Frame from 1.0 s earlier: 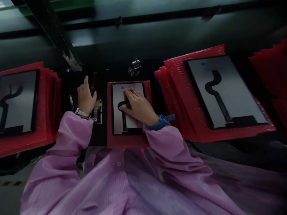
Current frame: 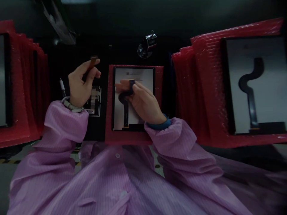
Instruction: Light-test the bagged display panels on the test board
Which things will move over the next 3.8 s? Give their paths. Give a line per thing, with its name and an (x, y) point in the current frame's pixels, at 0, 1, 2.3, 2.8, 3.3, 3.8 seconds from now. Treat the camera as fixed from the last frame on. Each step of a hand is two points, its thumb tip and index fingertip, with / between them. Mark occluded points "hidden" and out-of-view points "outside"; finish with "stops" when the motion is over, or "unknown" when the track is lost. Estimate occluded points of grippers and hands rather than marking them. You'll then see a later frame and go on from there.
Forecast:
orange test board ribbon cable: (91, 66) hidden hidden (91, 88) stops
left hand: (98, 70)/(99, 61) (111, 93)/(110, 96) (115, 94)/(111, 96) (98, 89)/(99, 88) (92, 112)/(95, 105) (89, 115)/(95, 103)
right hand: (133, 82)/(121, 81) (118, 95)/(119, 100) (117, 96)/(118, 101) (119, 95)/(115, 90) (137, 84)/(132, 75) (158, 89)/(157, 75)

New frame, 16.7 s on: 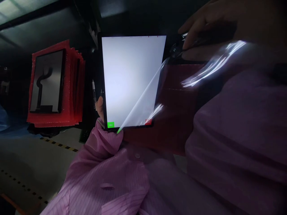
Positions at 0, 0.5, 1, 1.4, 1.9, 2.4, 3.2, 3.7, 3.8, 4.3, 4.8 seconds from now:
display panel with black flex cable: (131, 82) (128, 84) (126, 86) (130, 85) (159, 94) (157, 93) (165, 97) (176, 91) (165, 94) (158, 100) (159, 101)
left hand: (99, 95)/(113, 87) (100, 96)/(115, 88) (98, 93)/(112, 79) (106, 91)/(114, 88) (165, 88)/(177, 76) (117, 109)/(117, 101) (128, 118)/(127, 104) (136, 128)/(134, 102) (137, 132)/(133, 102) (123, 111)/(128, 106) (126, 93)/(125, 96)

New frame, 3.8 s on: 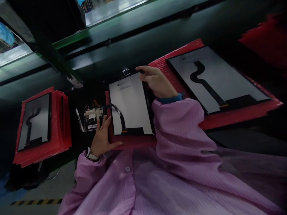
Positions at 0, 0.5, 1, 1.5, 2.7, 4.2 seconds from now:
display panel with black flex cable: (130, 106) (130, 111) (128, 111) (128, 111) (129, 117) (33, 138)
red bubble-wrap bag: (131, 120) (131, 120) (131, 120) (131, 120) (132, 123) (32, 145)
left hand: (123, 141)/(111, 117) (103, 124)/(105, 119) (104, 112)/(105, 115) (106, 113)/(107, 116) (123, 128)/(118, 113) (20, 147)/(18, 146)
right hand: (140, 76)/(133, 70) (131, 87)/(130, 84) (109, 115)/(109, 115) (110, 114)/(111, 115) (130, 88)/(133, 90) (104, 126)/(102, 122)

